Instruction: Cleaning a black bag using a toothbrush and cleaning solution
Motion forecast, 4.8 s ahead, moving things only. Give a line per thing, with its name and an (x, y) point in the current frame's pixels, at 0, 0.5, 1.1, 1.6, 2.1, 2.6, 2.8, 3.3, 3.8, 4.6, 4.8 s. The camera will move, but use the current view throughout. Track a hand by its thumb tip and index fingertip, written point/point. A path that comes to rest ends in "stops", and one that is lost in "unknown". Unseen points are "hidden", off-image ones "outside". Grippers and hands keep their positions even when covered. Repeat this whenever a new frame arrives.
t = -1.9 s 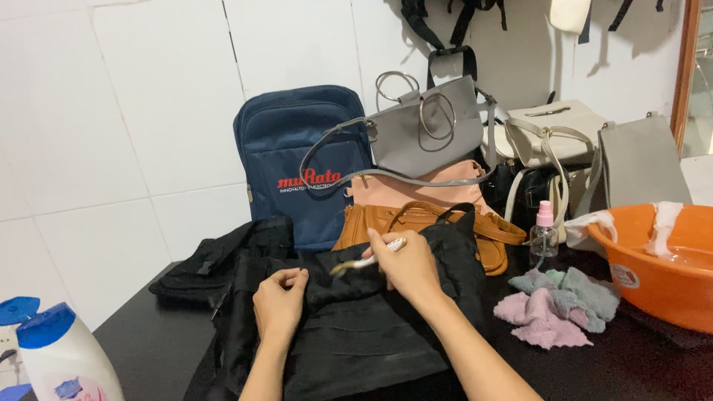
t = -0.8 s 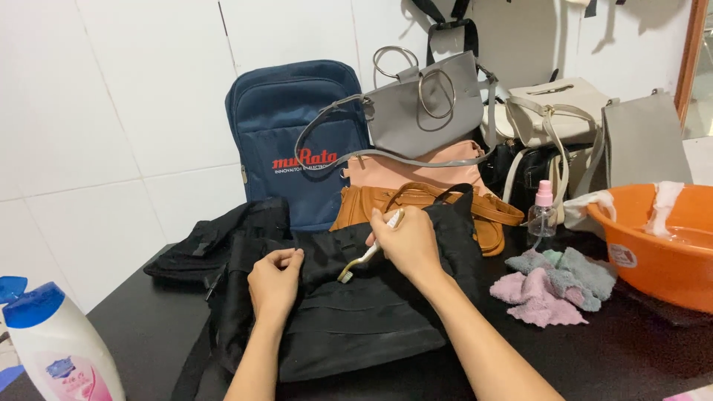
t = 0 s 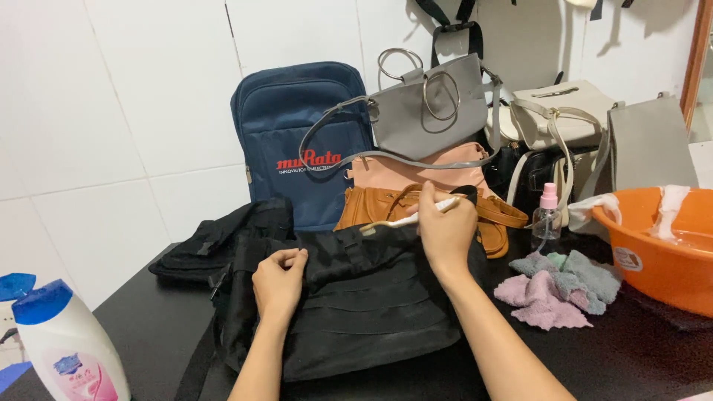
white toothbrush: (410, 219) (395, 225) (386, 233) (385, 236) (388, 229) (381, 230) (367, 240) (391, 223) stops
right hand: (424, 191)/(405, 210) (402, 201)/(391, 222) (391, 206)/(385, 229) (389, 207)/(383, 231) (395, 207)/(388, 227) (380, 215)/(382, 235) (366, 222)/(369, 243) (397, 202)/(388, 221) (402, 206)/(389, 223) (398, 200)/(386, 222) (402, 198)/(388, 218)

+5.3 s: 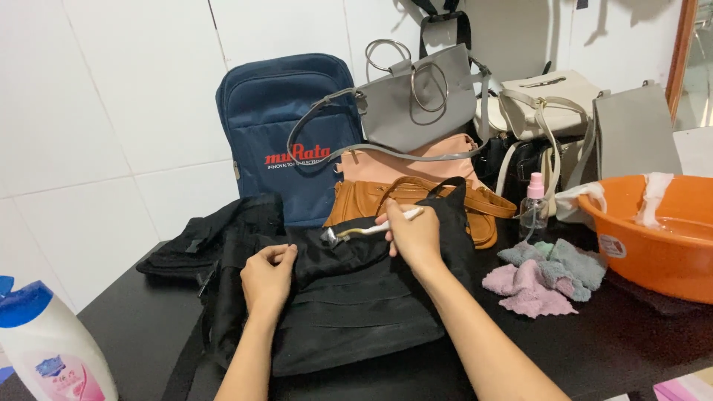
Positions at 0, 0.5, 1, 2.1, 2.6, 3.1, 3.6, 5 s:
white toothbrush: (379, 227) (396, 217) (392, 226) (380, 227) (382, 220) (380, 228) (381, 225) (373, 232)
right hand: (390, 206)/(378, 221) (412, 198)/(396, 207) (397, 199)/(394, 217) (383, 206)/(381, 221) (379, 201)/(381, 223) (384, 205)/(381, 221) (383, 204)/(380, 222) (375, 208)/(372, 225)

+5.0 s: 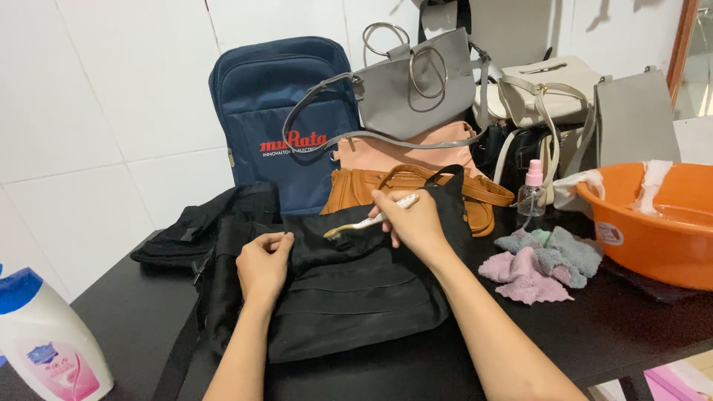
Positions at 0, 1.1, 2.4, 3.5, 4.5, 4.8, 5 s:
white toothbrush: (373, 221) (393, 209) (399, 215) (384, 209) stops
right hand: (374, 196)/(372, 213) (402, 185)/(393, 205) (407, 189)/(397, 207) (394, 184)/(384, 202) (395, 188)/(386, 206) (402, 184)/(390, 201) (392, 186)/(383, 203)

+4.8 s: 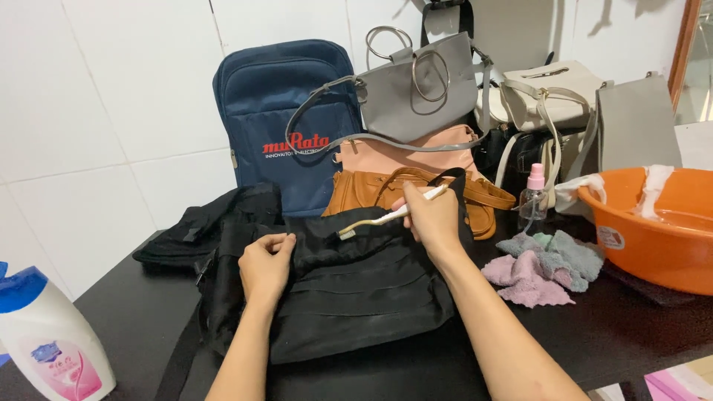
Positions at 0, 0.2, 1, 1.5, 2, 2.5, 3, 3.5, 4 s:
white toothbrush: (393, 215) (389, 213) (387, 215) (385, 224) (395, 216) (402, 214) (408, 206) (375, 213) (349, 231)
left hand: (292, 238)/(287, 239) (290, 238)/(287, 239) (290, 238)/(287, 239) (291, 238)/(287, 240) (291, 239)/(288, 240) (291, 238)/(288, 239) (291, 238)/(287, 239) (291, 238)/(288, 239) (268, 228)/(287, 240)
right hand: (406, 187)/(394, 205) (396, 189)/(387, 206) (393, 191)/(385, 209) (394, 196)/(386, 213) (404, 192)/(395, 207) (412, 187)/(402, 207) (420, 181)/(404, 202) (375, 192)/(372, 213) (348, 214)/(350, 230)

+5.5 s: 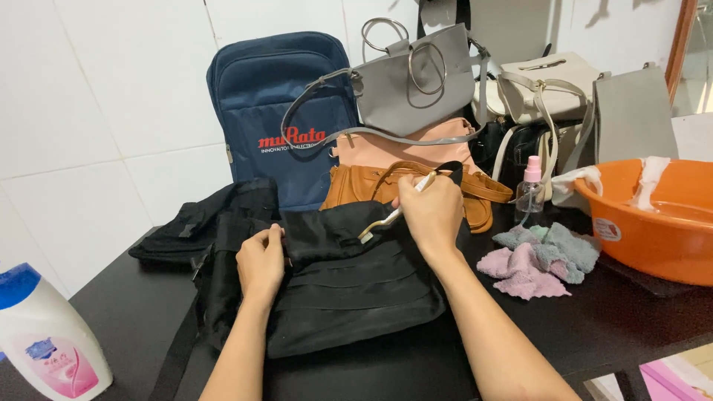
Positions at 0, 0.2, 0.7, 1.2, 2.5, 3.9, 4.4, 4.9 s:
white toothbrush: (398, 212) (407, 208) (399, 204) (401, 215) (384, 218) (406, 202) (380, 218) (402, 199)
right hand: (407, 183)/(395, 204) (421, 179)/(405, 199) (403, 185)/(400, 207) (408, 189)/(399, 210) (382, 191)/(379, 217) (416, 176)/(404, 201) (375, 191)/(377, 216) (404, 179)/(401, 204)

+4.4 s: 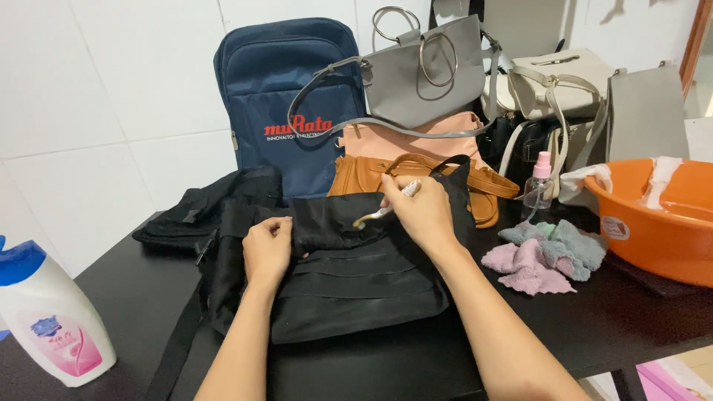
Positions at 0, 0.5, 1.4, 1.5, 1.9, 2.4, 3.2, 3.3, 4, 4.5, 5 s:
white toothbrush: (387, 208) (409, 190) (360, 218) (363, 215) (404, 193) (354, 219) (354, 217) (352, 219) (376, 205) (366, 210) (376, 207)
right hand: (382, 181)/(383, 207) (412, 169)/(407, 196) (359, 198)/(360, 217) (363, 191)/(364, 212) (403, 173)/(406, 199) (352, 200)/(358, 220) (353, 205)/(359, 220) (350, 208)/(356, 223) (367, 194)/(377, 209) (363, 195)/(368, 214) (370, 194)/(377, 212)

